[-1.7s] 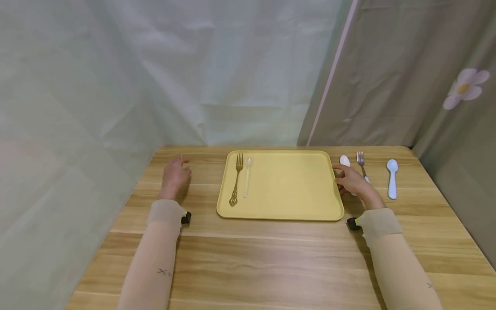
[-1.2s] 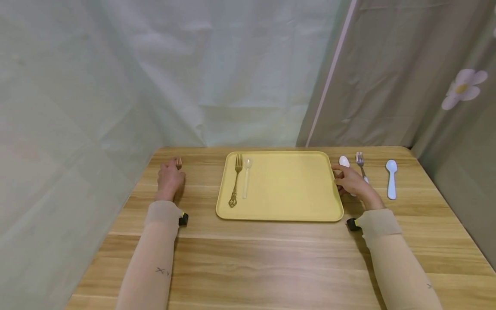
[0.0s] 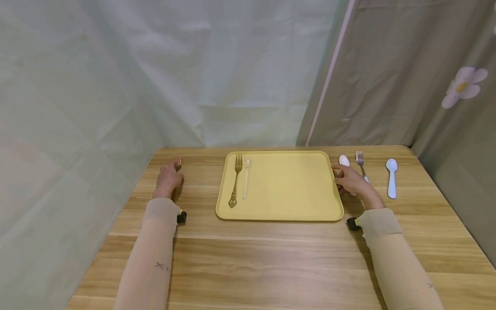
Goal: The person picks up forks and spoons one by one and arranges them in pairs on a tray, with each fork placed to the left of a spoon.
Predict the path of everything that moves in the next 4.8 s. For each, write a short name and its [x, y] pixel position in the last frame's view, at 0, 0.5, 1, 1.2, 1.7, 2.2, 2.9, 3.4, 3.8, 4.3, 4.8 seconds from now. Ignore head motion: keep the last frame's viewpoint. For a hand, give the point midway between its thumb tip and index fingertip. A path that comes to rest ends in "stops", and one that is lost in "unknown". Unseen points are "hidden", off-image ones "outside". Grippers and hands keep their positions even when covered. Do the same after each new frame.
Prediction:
slim copper fork: [173, 181] [173, 181] [173, 181] [174, 180] [176, 180] [184, 176] [192, 174] [197, 171] [203, 170] [208, 171] [218, 169]
left hand: [167, 168] [168, 170] [167, 170] [168, 171] [170, 167] [182, 161] [188, 158] [194, 157] [199, 156] [205, 155] [215, 154]

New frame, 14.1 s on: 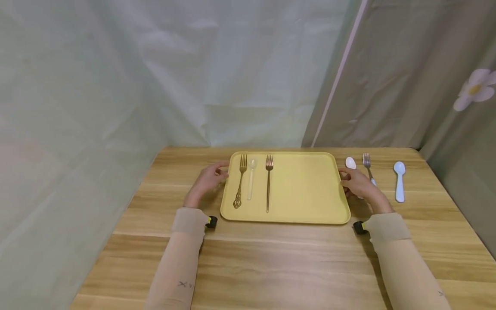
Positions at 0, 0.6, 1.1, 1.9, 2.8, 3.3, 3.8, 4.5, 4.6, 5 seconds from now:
right hand: [332, 176] [332, 176] [332, 176] [332, 175] [333, 175] [341, 167] [347, 166] [346, 171] stops

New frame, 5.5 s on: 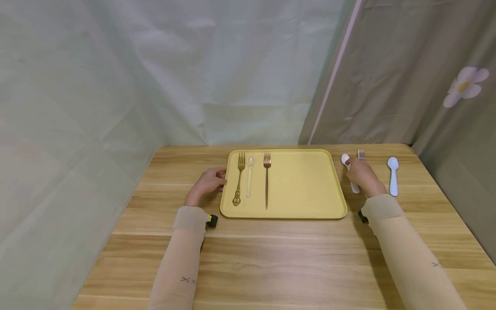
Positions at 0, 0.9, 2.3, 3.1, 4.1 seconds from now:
white plastic spoon: [351, 173] [350, 172] [343, 167] [345, 168] [337, 168]
right hand: [342, 168] [342, 167] [334, 160] [334, 162] [326, 160]

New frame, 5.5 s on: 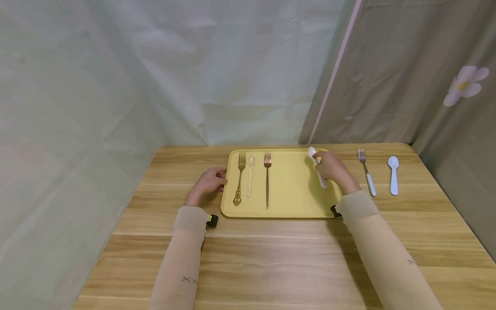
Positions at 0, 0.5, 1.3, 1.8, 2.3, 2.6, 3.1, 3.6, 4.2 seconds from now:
white plastic spoon: [319, 168] [310, 168] [302, 170] [298, 171] [289, 170] [286, 170] [282, 172] stops
right hand: [308, 161] [300, 162] [292, 164] [287, 164] [279, 163] [277, 164] [273, 165] stops

